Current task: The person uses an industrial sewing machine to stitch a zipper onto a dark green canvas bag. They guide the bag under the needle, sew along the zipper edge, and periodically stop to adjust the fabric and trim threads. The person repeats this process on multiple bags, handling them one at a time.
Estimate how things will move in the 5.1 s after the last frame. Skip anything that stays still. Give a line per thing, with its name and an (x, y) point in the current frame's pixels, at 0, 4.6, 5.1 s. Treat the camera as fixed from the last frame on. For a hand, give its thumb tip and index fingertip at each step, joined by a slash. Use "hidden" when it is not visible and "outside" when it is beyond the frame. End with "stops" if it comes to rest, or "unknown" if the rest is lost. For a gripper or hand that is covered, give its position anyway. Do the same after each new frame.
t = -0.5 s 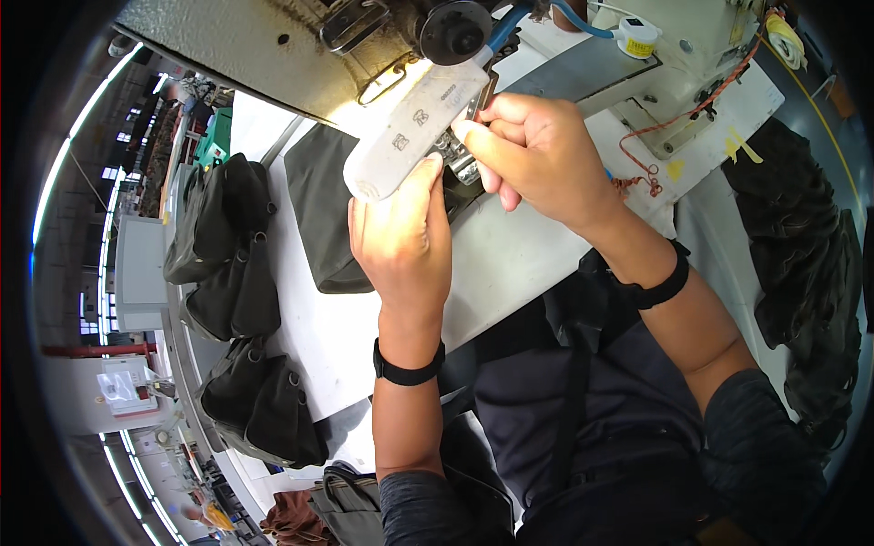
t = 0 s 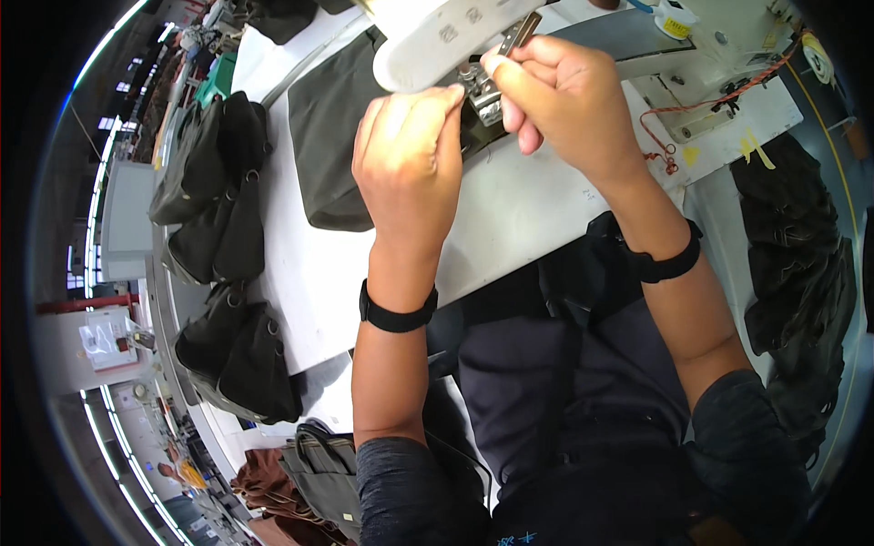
dark green canvas bag: (335, 136) (467, 248) (465, 257)
left hand: (451, 105)/(456, 96) (434, 109)/(434, 89) (423, 121)/(430, 113)

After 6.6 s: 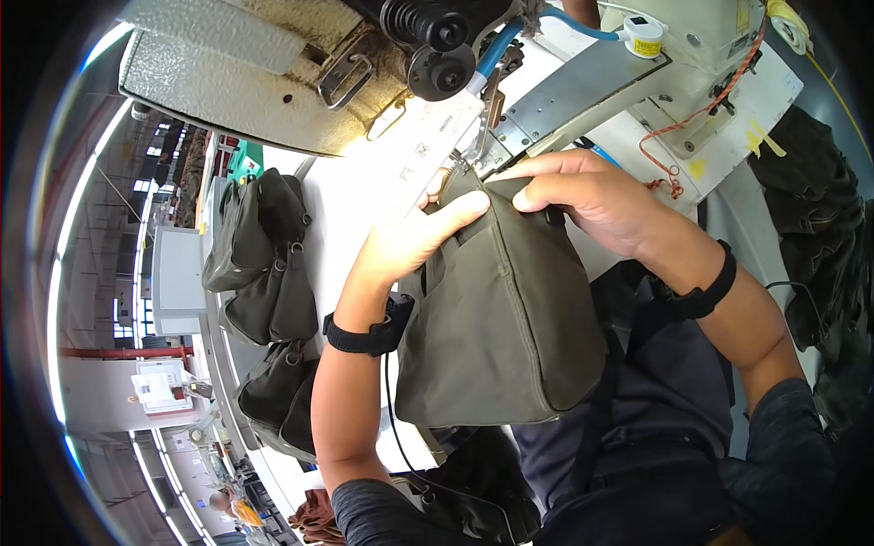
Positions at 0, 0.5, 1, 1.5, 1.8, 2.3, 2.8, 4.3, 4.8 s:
dark green canvas bag: (498, 307) (504, 303) (522, 279) (522, 281) (520, 279) (519, 282) (518, 281) (517, 276) (441, 279)
left hand: (477, 196)/(464, 204) (465, 191)/(451, 200) (472, 185)/(450, 190) (473, 183)/(446, 188) (471, 183)/(443, 188) (469, 186)/(436, 189) (463, 201)/(429, 194) (472, 205)/(461, 144) (427, 227)/(423, 150)
right hand: (524, 200)/(486, 189) (514, 194)/(518, 203) (520, 168)/(501, 137) (521, 155)/(512, 134) (517, 151)/(513, 138) (511, 153)/(510, 143) (508, 154)/(505, 154) (514, 148)/(504, 146) (500, 220)/(514, 221)

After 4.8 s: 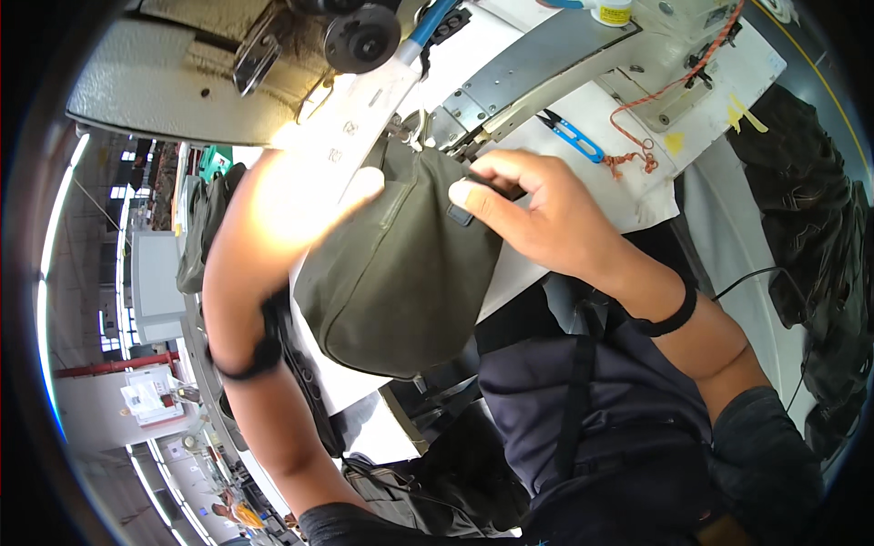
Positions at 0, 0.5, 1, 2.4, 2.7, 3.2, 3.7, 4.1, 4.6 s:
dark green canvas bag: (403, 259) (416, 209) (379, 222) (384, 222) (378, 220) (380, 210) (372, 210) (368, 202) (365, 202)
left hand: (385, 206)/(380, 128) (462, 267)/(401, 185) (465, 247)/(438, 169) (508, 242)/(431, 169) (511, 232)/(430, 171) (459, 191)/(416, 160) (448, 185)/(425, 182) (433, 179)/(422, 177) (411, 155)/(406, 151)
right hand: (463, 196)/(479, 197) (458, 193)/(460, 192) (474, 173)/(489, 205) (480, 183)/(450, 186) (478, 177)/(445, 181) (474, 169)/(460, 180) (473, 198)/(470, 201) (465, 190)/(472, 200) (451, 160)/(465, 180)

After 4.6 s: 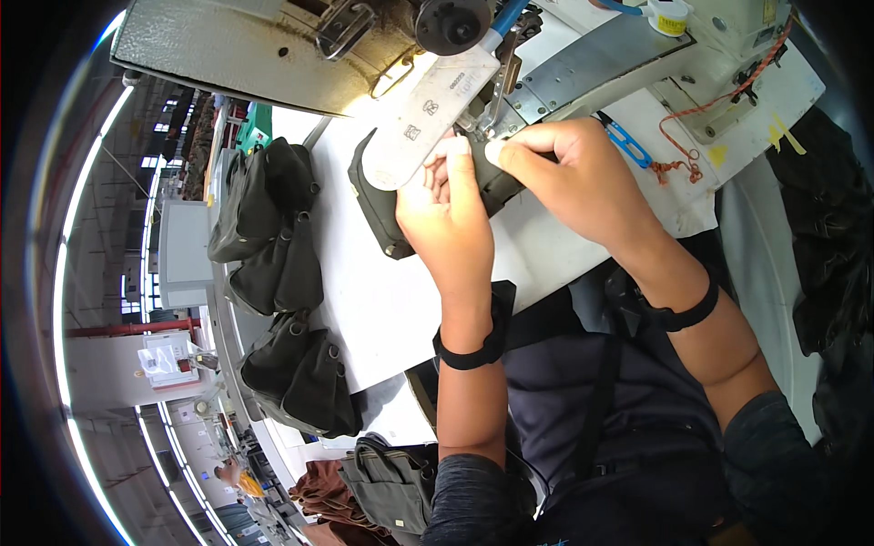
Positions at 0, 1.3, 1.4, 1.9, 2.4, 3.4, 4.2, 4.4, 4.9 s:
dark green canvas bag: (410, 188) (431, 190) (427, 185) (420, 175) (424, 172) (407, 174) stops
left hand: (459, 145)/(453, 140) (498, 218)/(491, 167) (497, 215)/(488, 161) (490, 208)/(481, 146) (475, 208)/(487, 154) (485, 205)/(489, 155) (479, 197)/(483, 151) (482, 201)/(484, 153) (502, 218)/(479, 157)
right hand: (500, 153)/(512, 175) (523, 171)/(538, 195) (519, 164)/(525, 184) (513, 132)/(532, 162) (542, 99)/(519, 92) (510, 115)/(516, 107) (509, 109)/(516, 108) stops

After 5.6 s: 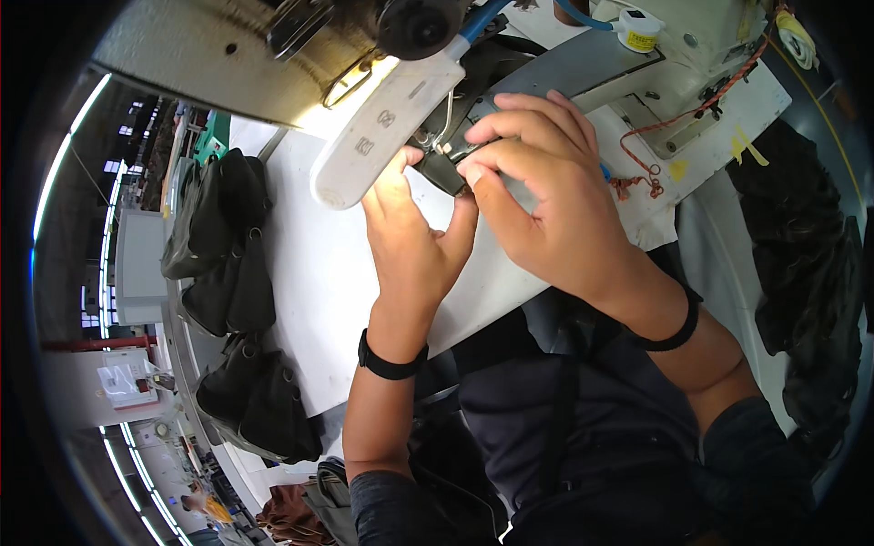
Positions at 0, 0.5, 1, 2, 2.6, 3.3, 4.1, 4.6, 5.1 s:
dark green canvas bag: (444, 150) (436, 152) (432, 133) (440, 143) (424, 139) (419, 138) (407, 134) (412, 129) (412, 127)
metal swing-arm edge guide: (452, 106) (451, 100) (466, 89) stops
left hand: (466, 191)/(417, 147) (429, 193)/(426, 165) (448, 189)/(433, 163) (452, 191)/(425, 153) (440, 197)/(430, 168) (448, 198)/(438, 174) (424, 185)/(422, 180) (427, 177)/(425, 169) (412, 172)/(415, 165)
right hand: (484, 170)/(490, 163) (461, 109)/(471, 104) (465, 130)/(478, 117) (471, 92)/(489, 97) (482, 136)/(491, 133) (474, 182)/(451, 183) (451, 185)/(447, 194) (449, 182)/(446, 185) (453, 183)/(459, 197)

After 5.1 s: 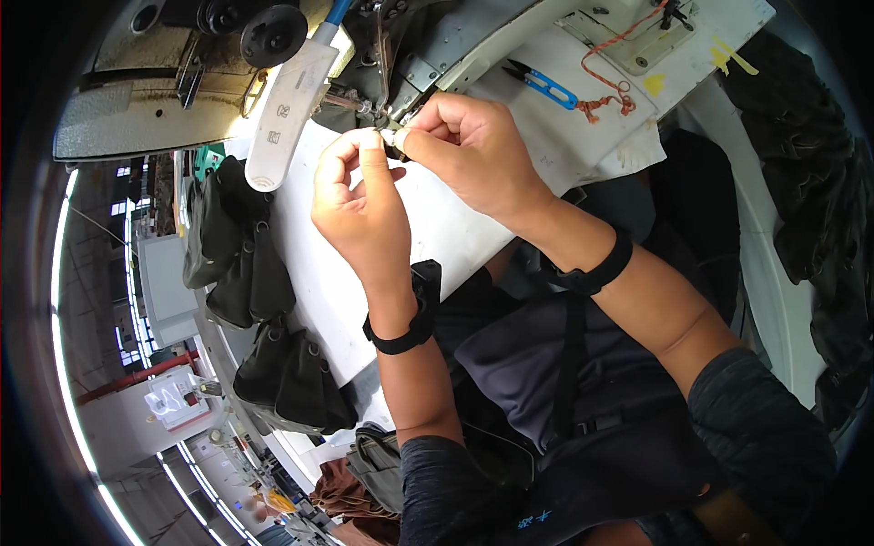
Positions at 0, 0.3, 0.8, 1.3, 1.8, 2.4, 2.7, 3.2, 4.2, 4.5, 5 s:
dark green canvas bag: (358, 98) (357, 95) (357, 91) (359, 91) (347, 104) (365, 115) (363, 116) (356, 116) (383, 127) (382, 125) (391, 134)
left hand: (368, 138)/(371, 131) (371, 137)/(368, 128) (378, 135)/(369, 126) (380, 124)/(371, 124) (385, 152)/(360, 139) (399, 156)/(393, 145) (401, 158)/(394, 145) (387, 161)/(380, 150) (399, 162)/(388, 143) (397, 161)/(388, 138) (400, 157)/(384, 130)
right hand: (407, 138)/(417, 150) (408, 142)/(421, 153) (407, 141)/(422, 150) (407, 136)/(416, 145) (405, 150)/(407, 153) (413, 146)/(409, 154) (414, 141)/(408, 147) (403, 140)/(404, 152) (419, 153)/(408, 156) stops

